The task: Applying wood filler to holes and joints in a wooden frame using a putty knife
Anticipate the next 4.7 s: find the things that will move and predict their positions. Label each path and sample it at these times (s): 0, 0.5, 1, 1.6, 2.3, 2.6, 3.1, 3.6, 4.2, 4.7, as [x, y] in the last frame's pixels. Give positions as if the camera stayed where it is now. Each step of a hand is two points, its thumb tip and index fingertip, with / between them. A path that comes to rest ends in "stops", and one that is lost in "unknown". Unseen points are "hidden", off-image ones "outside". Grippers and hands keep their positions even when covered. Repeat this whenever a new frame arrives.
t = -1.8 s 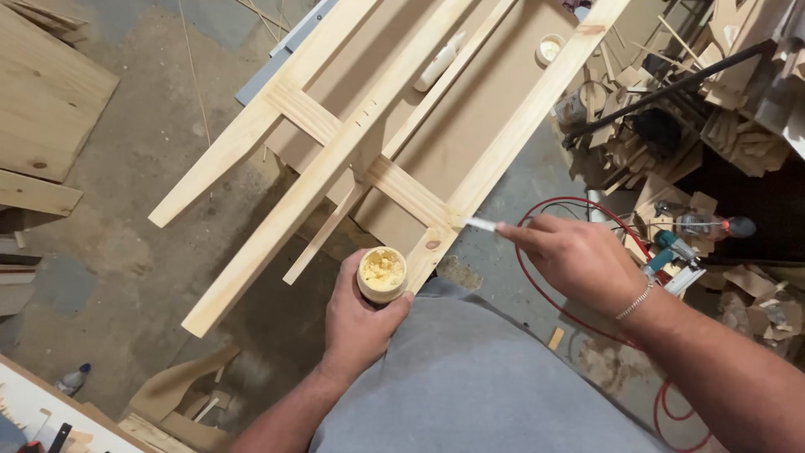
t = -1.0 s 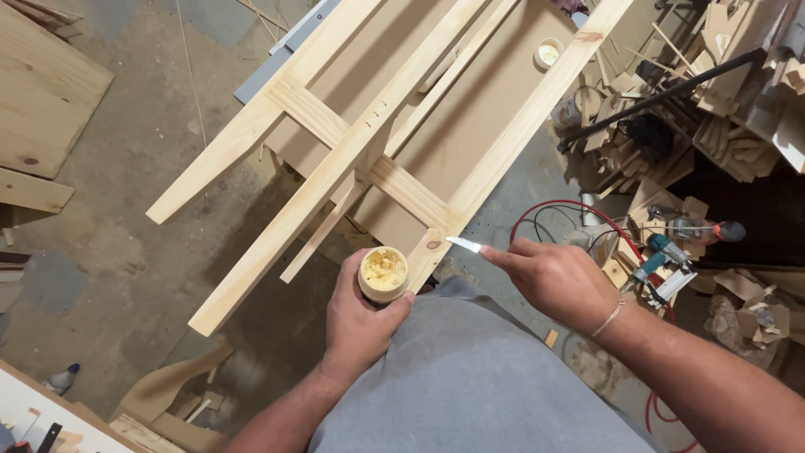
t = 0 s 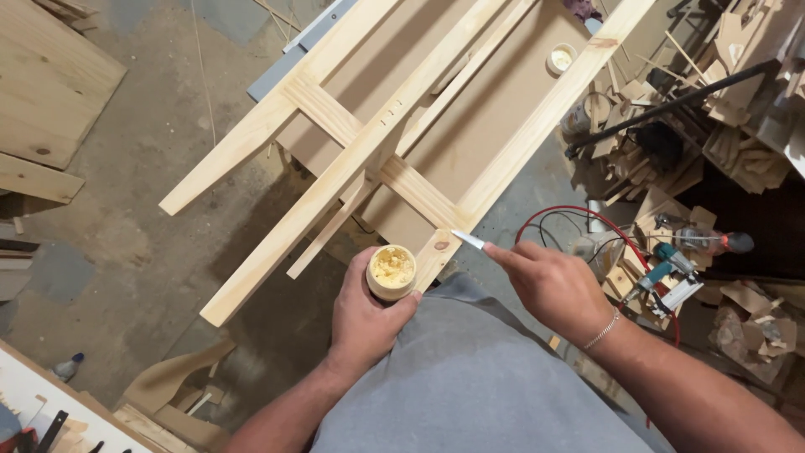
putty knife with teal handle: [478, 243] [463, 243] [482, 256] [479, 240] [471, 234] [470, 238] [485, 249] [464, 244] [475, 252] [430, 264]
right hand: [510, 266]/[488, 255] [496, 268]/[471, 252] [517, 280]/[493, 265] [519, 251]/[495, 246] [508, 244]/[486, 236] [510, 249]/[487, 246] [521, 257]/[503, 252] [502, 255]/[477, 252] [512, 264]/[496, 256] [478, 280]/[448, 270]

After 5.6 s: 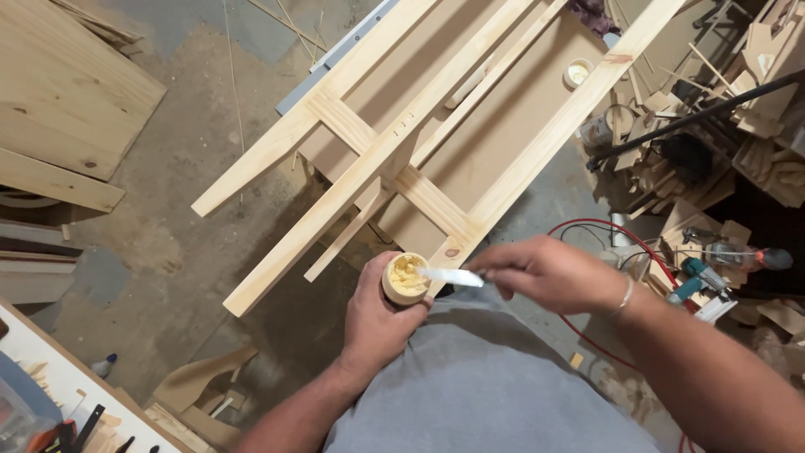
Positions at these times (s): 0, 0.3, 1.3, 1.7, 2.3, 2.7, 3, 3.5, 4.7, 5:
small jar of yellow wood filler: [406, 278] [396, 271] [308, 280] [369, 228] outside outside outside outside outside outside
putty knife with teal handle: [463, 277] [544, 244] [665, 32] [665, 20] [652, 39] outside outside outside outside outside
long pine wooden frame: [475, 69] [475, 69] [521, 7] outside [488, 25] [497, 26] stops
left hand: [429, 304]/[402, 255] [419, 295]/[394, 254] [307, 277]/[308, 259] [377, 218]/[368, 200] outside outside outside outside outside outside
right hand: [492, 277]/[467, 272] [538, 252]/[522, 245] [633, 36]/[617, 54] [627, 33]/[637, 50] [638, 48]/[641, 82] [693, 0]/[676, 18] outside outside outside outside

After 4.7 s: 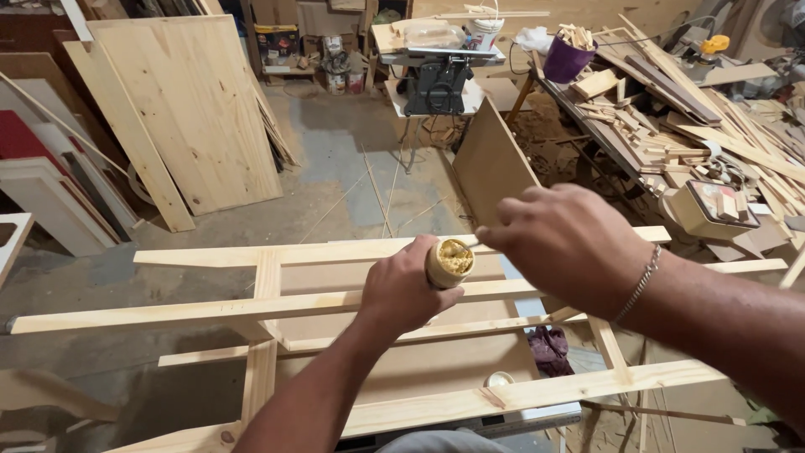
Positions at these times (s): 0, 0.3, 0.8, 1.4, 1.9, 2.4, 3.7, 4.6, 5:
small jar of yellow wood filler: [450, 260] [452, 261] [455, 262] [455, 262] [452, 261] [453, 262] [440, 254] [415, 260] [417, 262]
putty knife with teal handle: [478, 244] [478, 264] [488, 277] [506, 270] [490, 267] [499, 275] [655, 320] [678, 273] [676, 273]
left hand: [458, 292]/[437, 255] [462, 289]/[440, 250] [459, 292]/[434, 247] [473, 292]/[439, 246] [459, 285]/[435, 233] [445, 282]/[436, 235] [460, 276]/[422, 233] [444, 283]/[407, 240] [448, 284]/[409, 242]
right hand: [512, 243]/[504, 255] [523, 271]/[481, 257] [534, 294]/[493, 272] [538, 290]/[517, 264] [522, 293]/[496, 266] [549, 318]/[516, 272] [667, 344]/[651, 319] [707, 286]/[688, 275] [709, 284]/[688, 271]

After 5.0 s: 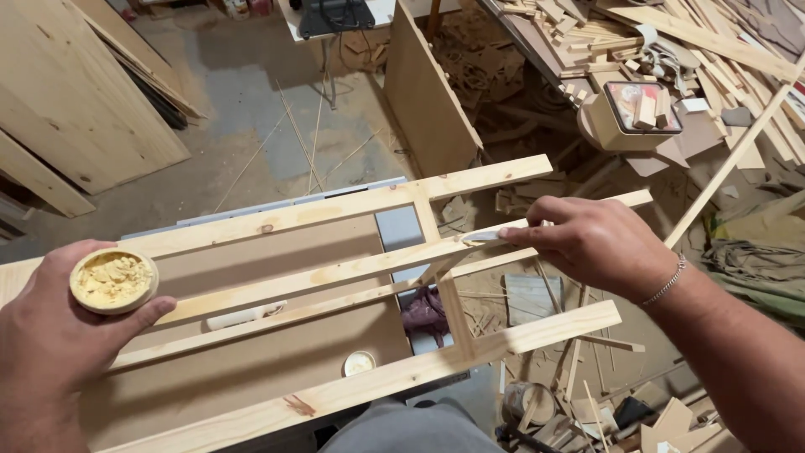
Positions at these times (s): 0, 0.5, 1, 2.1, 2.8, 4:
putty knife with teal handle: [492, 235] [496, 235] [502, 235] [509, 249] [508, 238] [506, 251]
right hand: [531, 245]/[502, 233] [535, 245]/[503, 230] [539, 238]/[509, 231] [531, 255]/[525, 251] [542, 248]/[518, 231] [536, 289]/[517, 254]

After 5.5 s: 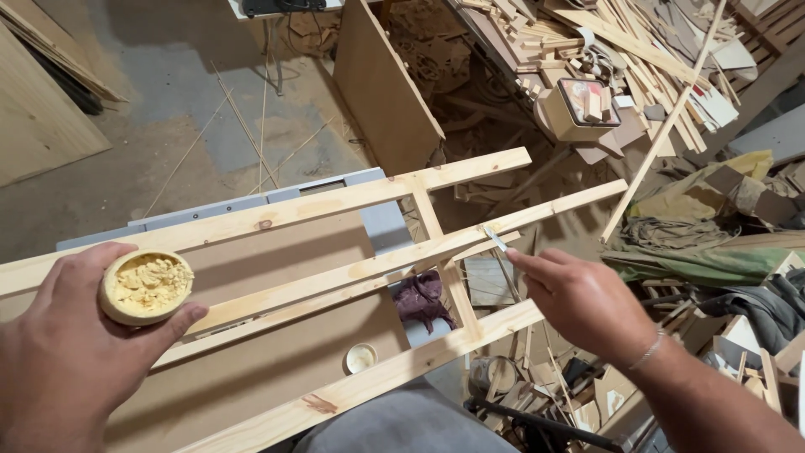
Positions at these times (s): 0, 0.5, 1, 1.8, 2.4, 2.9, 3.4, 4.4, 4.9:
small jar of yellow wood filler: [146, 288] [145, 284] [138, 284] [130, 278] [127, 280] [130, 280] [133, 279] [139, 282] [143, 282]
putty knife with teal handle: [501, 244] [507, 242] [509, 243] [507, 221] [494, 222] [497, 222] [520, 223] [511, 238] [508, 234]
left hand: [197, 311]/[127, 252] [197, 305]/[124, 251] [190, 307]/[118, 249] [187, 300]/[110, 245] [188, 301]/[107, 247] [192, 303]/[109, 250] [191, 307]/[114, 253] stops
right hand: [528, 273]/[509, 250] [536, 272]/[517, 251] [535, 273]/[517, 251] [545, 236]/[517, 221] [534, 227]/[504, 220] [536, 226]/[507, 220] [554, 231]/[535, 219] [545, 257]/[517, 233] [537, 260]/[517, 228]

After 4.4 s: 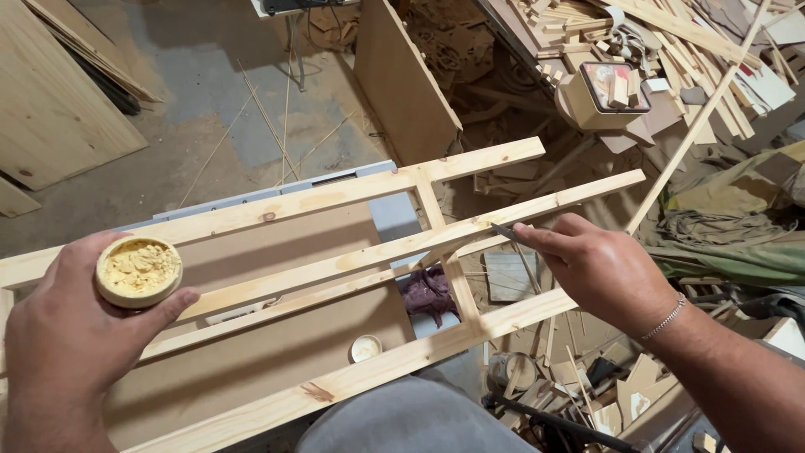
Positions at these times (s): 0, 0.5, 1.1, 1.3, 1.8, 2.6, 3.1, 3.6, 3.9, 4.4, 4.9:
putty knife with teal handle: [508, 233] [504, 228] [497, 232] [506, 232] [501, 226] [512, 228] [502, 228] [492, 235] [490, 234] [483, 239] [264, 287]
right hand: [544, 252]/[514, 227] [534, 256]/[514, 222] [531, 259]/[507, 227] [539, 257]/[514, 226] [536, 251]/[511, 222] [546, 253]/[520, 224] [529, 257]/[512, 220] [524, 266]/[502, 229] [524, 267]/[501, 230] [511, 273]/[493, 234] [318, 307]/[276, 281]

